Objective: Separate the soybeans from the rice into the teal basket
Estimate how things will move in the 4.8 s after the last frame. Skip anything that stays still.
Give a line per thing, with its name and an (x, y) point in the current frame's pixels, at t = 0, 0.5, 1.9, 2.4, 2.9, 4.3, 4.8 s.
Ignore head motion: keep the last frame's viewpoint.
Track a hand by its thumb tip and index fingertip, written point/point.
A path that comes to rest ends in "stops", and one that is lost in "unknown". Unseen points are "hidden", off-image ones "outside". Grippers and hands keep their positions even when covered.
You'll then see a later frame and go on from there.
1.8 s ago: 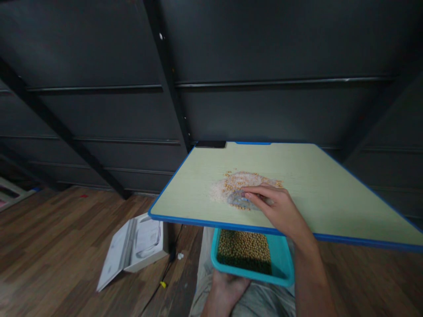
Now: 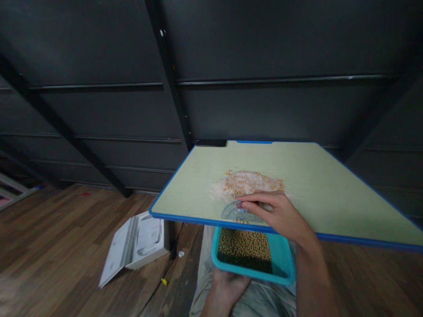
clear plastic protractor: (239, 211) (239, 210) (248, 189) (278, 166) (227, 160) (238, 184) (232, 191)
teal plastic basket: (253, 254) (253, 254) (253, 254) (252, 253) (253, 253) (253, 254) (243, 254)
left hand: (233, 236)/(247, 230) (233, 240)/(245, 233) (243, 252)/(244, 238) (251, 272)/(243, 250) (245, 261)/(238, 239) (249, 273)/(240, 253) unknown
right hand: (246, 207)/(237, 204) (246, 206)/(237, 203) (259, 187)/(252, 183) (288, 166)/(287, 157) (226, 156)/(223, 158) (241, 174)/(235, 178) (242, 187)/(232, 183)

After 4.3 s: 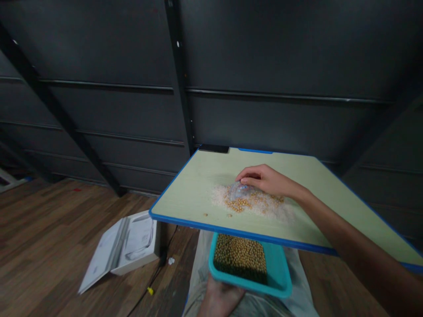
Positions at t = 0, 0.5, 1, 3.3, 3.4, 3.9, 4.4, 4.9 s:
clear plastic protractor: (241, 190) (235, 197) (219, 207) (240, 196) (237, 196) (236, 201) (234, 206) (232, 218)
teal plastic basket: (249, 263) (240, 263) (229, 263) (243, 263) stops
right hand: (243, 181)/(237, 184) (245, 194)/(236, 189) (225, 205)/(215, 200) (246, 194)/(238, 189) (243, 194)/(235, 190) (241, 199)/(232, 193) (239, 202)/(230, 198) (236, 212)/(227, 210)

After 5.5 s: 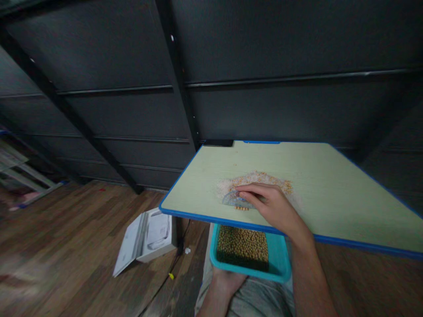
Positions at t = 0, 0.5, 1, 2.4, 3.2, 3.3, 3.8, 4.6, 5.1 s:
clear plastic protractor: (238, 199) (237, 205) (237, 208) (236, 208) (238, 199) (242, 193) (241, 192) (237, 200) (235, 211)
right hand: (243, 195)/(233, 191) (241, 200)/(232, 199) (241, 204)/(233, 201) (242, 203)/(232, 201) (244, 196)/(235, 193) (247, 192)/(238, 188) (247, 190)/(239, 185) (243, 195)/(234, 192) (238, 205)/(230, 203)

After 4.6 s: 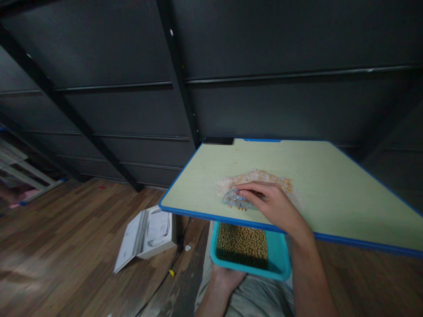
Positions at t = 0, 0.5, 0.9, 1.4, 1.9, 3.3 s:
clear plastic protractor: (237, 198) (235, 209) (236, 201) (241, 187) (238, 191) (235, 201)
right hand: (243, 193)/(234, 190) (238, 203)/(230, 201) (240, 196)/(232, 193) (249, 185)/(240, 180) (245, 188)/(235, 183) (239, 195)/(231, 191)

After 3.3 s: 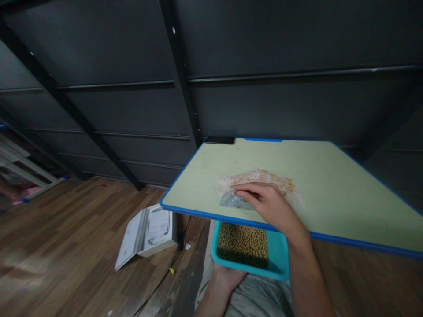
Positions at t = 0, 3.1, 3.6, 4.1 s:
clear plastic protractor: (236, 200) (239, 195) (242, 188) (243, 189)
right hand: (240, 194)/(232, 190) (244, 191)/(235, 188) (248, 186)/(240, 182) (248, 186)/(240, 182)

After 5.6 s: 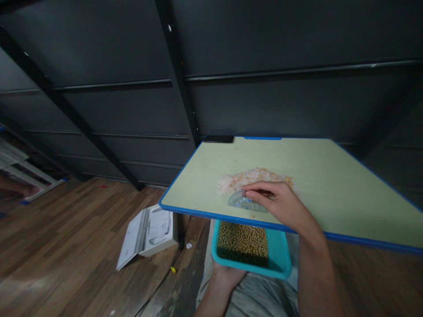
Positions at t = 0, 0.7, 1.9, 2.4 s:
clear plastic protractor: (246, 201) (282, 170) (287, 176) (273, 178)
left hand: (231, 227)/(242, 220) (231, 234)/(237, 228) unknown
right hand: (248, 195)/(241, 193) (297, 174)/(292, 162) (290, 173)/(285, 168) (277, 177)/(272, 170)

